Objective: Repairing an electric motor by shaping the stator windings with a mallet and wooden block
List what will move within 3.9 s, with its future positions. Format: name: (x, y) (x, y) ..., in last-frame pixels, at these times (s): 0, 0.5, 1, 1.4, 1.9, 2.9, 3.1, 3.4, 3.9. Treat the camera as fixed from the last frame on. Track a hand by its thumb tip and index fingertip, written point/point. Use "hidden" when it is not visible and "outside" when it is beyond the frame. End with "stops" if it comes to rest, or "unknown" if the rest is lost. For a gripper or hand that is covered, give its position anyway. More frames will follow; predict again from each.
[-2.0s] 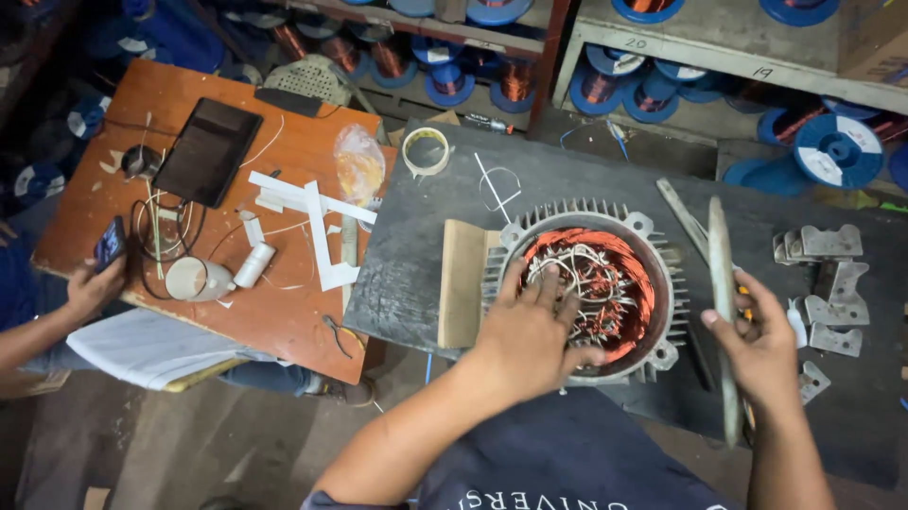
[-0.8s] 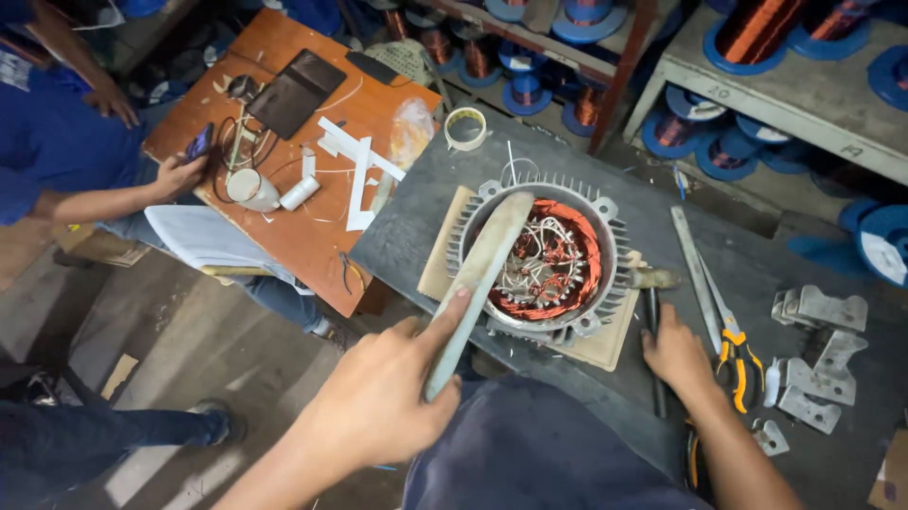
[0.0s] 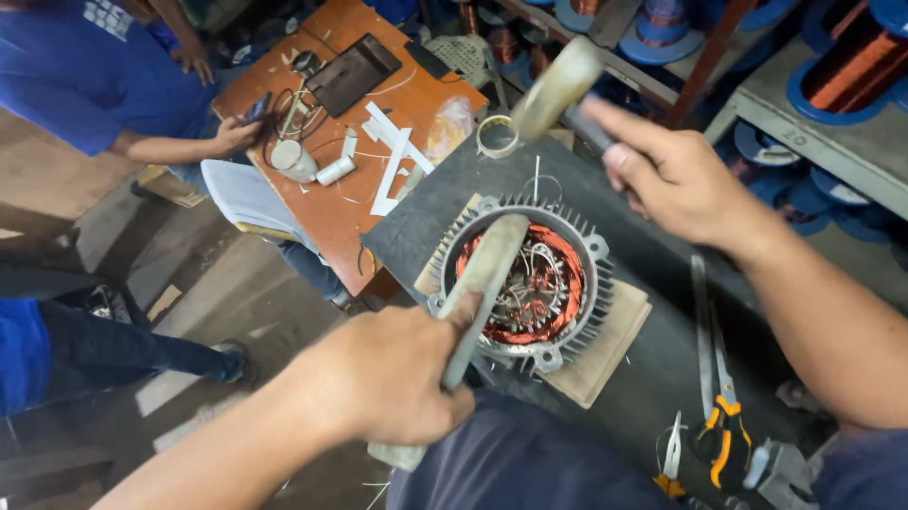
long flat pale wooden stick: (471, 309) (471, 303) (342, 244) (483, 160) (477, 208) (585, 157) (560, 168) (558, 201) (530, 166)
mallet with black handle: (579, 113) (541, 191) (657, 334) hidden hidden hidden hidden hidden hidden
left hand: (465, 391)/(466, 289) (458, 408)/(466, 295) (346, 302)/(327, 241) (422, 203)/(435, 163) (442, 246)/(448, 219) (453, 300)/(484, 256) (468, 328)/(498, 263) (473, 339)/(506, 272) (469, 350)/(501, 294)
right hand: (614, 155)/(592, 98) (587, 230)/(550, 193) (661, 389)/(669, 357) (521, 229)/(529, 165) (510, 216)/(515, 202) (538, 147)/(538, 169) (525, 153)/(527, 178) (509, 175)/(529, 200) (494, 154)/(507, 182)

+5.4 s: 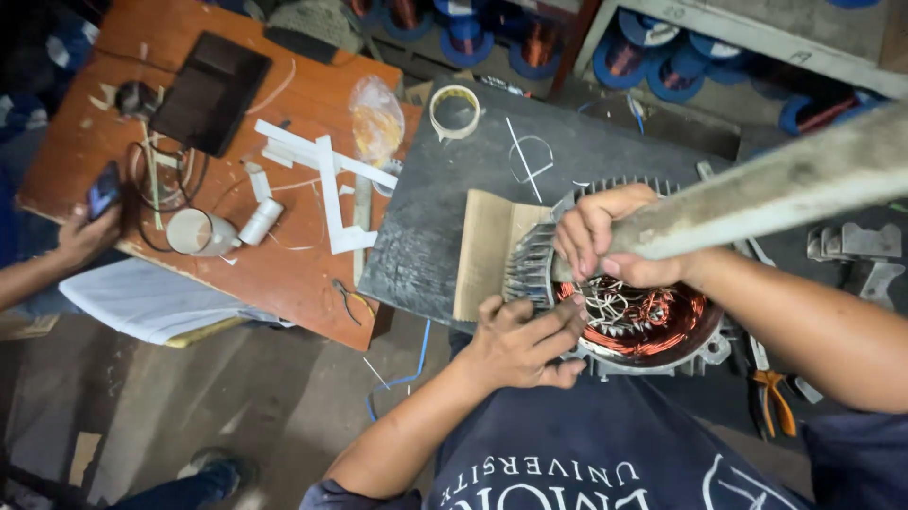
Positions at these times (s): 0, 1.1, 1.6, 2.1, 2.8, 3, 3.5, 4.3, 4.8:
long flat pale wooden stick: (738, 201) outside (770, 316) (748, 346) (728, 369) stops
mallet with black handle: hidden (727, 270) (727, 270) (727, 270) (780, 238) (749, 269) (656, 280) (669, 292) (658, 332)
left hand: (582, 362)/(586, 325) (571, 359)/(583, 283) (464, 322)/(459, 310) (621, 226)/(663, 172) (610, 194)/(634, 169) (607, 186)/(623, 169) (573, 241)/(630, 203) (581, 228)/(641, 198) (585, 224)/(644, 200)
right hand: (599, 270)/(601, 260) (841, 336)/(889, 286) (697, 356)/(722, 314) (687, 375)/(692, 337) (783, 304)/(788, 272) (821, 367)/(808, 313) (790, 350)/(707, 322) (809, 393)/(718, 343) (771, 407)/(710, 370)

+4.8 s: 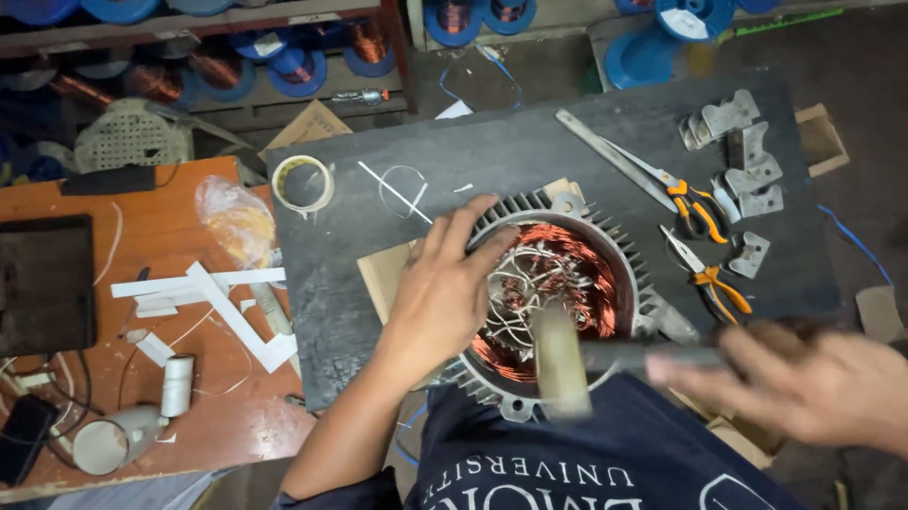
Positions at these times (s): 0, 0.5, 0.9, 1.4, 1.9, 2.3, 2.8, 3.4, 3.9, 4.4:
finned motor stator with copper windings: (542, 303) (548, 301) (552, 299) (552, 298) (547, 295) (551, 300) (541, 305) (542, 298) (535, 286) (611, 323)
mallet with black handle: (589, 360) (596, 311) (577, 283) (572, 319) (570, 316) (554, 319) (536, 314) (758, 248) (657, 257) (649, 216)
left hand: (471, 277)/(513, 226) (471, 278)/(512, 223) (475, 273)/(514, 223) (470, 270)/(514, 222) (439, 236)/(462, 210) (435, 239)/(459, 207) (436, 240)/(459, 211) (573, 393)/(581, 314) (576, 319)/(550, 302) (509, 390)/(512, 359)
right hand: (723, 371)/(653, 368) (764, 309)/(674, 297) (723, 304)/(642, 274) (710, 333)/(631, 304) (677, 423)/(658, 425) (638, 404)/(608, 338) (605, 402)/(590, 334) (747, 334)/(777, 286) (677, 298)/(675, 268) (665, 278)/(654, 259)

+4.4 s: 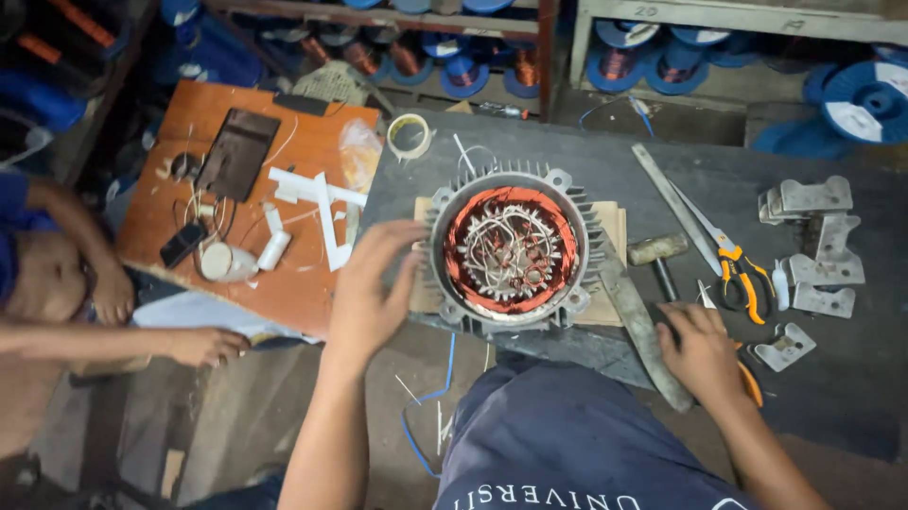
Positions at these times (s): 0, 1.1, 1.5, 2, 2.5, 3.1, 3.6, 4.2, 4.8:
finned motor stator with copper windings: (511, 249) (509, 247) (472, 235) (490, 244) (490, 244) (490, 244) (490, 244) (524, 257) (527, 259)
coiled copper lead wire: hidden hidden hidden hidden hidden (462, 157) (435, 164) stops
coiled copper lead wire: hidden hidden hidden hidden hidden hidden hidden (488, 379) (508, 380)
left hand: (414, 252)/(428, 237) (409, 256)/(419, 214) (376, 227)/(397, 194) (412, 247)/(424, 228) (372, 216)/(386, 197) (382, 235)/(390, 224) (399, 234)/(411, 215) (499, 243)/(506, 245) (533, 145)/(520, 170)
right hand: (663, 327)/(660, 305) (495, 264)/(489, 244) (393, 219)/(382, 203) (422, 245)/(422, 242) (475, 247)/(484, 237) (458, 156)/(474, 171) (416, 129)/(436, 125) (461, 400)/(479, 401) (558, 438)/(561, 382)

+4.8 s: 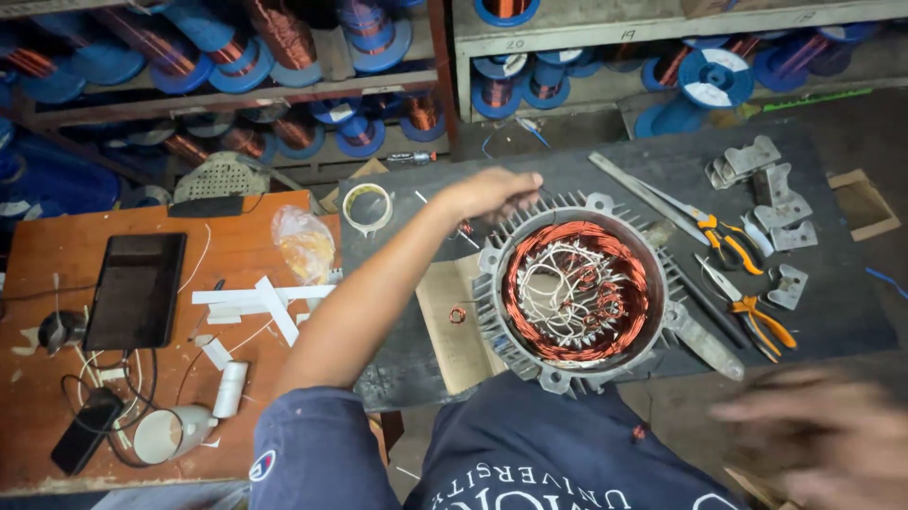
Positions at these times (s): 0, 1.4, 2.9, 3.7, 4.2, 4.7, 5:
left hand: (540, 179)/(532, 207) (555, 285)/(559, 286) (557, 258)/(553, 262) (605, 204)/(602, 219) (583, 177)/(585, 170) (549, 269)/(566, 268) (558, 266)/(569, 266)
right hand: (779, 477)/(719, 411) (587, 256)/(592, 259) (610, 207)/(596, 214) (628, 207)/(613, 202) (586, 215)/(579, 222) (642, 256)/(626, 247) (642, 220)/(628, 211)

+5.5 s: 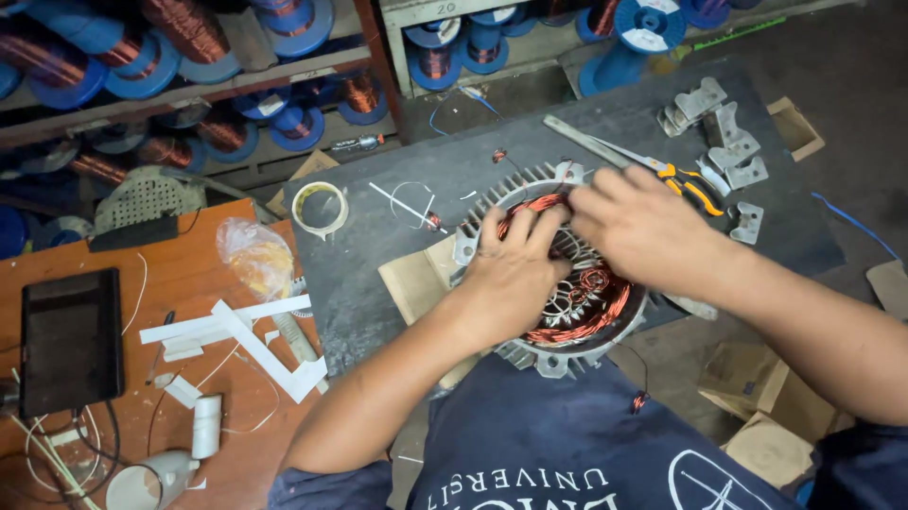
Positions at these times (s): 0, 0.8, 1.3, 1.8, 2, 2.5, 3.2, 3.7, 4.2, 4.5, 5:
coiled copper lead wire: (607, 175) (595, 160) stops
left hand: (554, 289)/(559, 274) (526, 293)/(535, 296) (590, 294)/(570, 281) (648, 286)/(650, 288) (673, 358)/(664, 350) (627, 387)/(630, 391) (529, 279)/(540, 279) (490, 415)/(499, 409) (468, 403)/(465, 378) (489, 374)/(486, 343) (480, 346)/(475, 324)
right hand: (596, 232)/(590, 227) (627, 256)/(603, 241) (642, 245)/(604, 216) (661, 241)/(658, 230) (694, 238)/(690, 209) (581, 299)/(569, 278) (633, 372)/(612, 345) (668, 371)/(645, 347) (708, 264)/(699, 251) (639, 268)/(622, 250) (566, 293)/(529, 280)

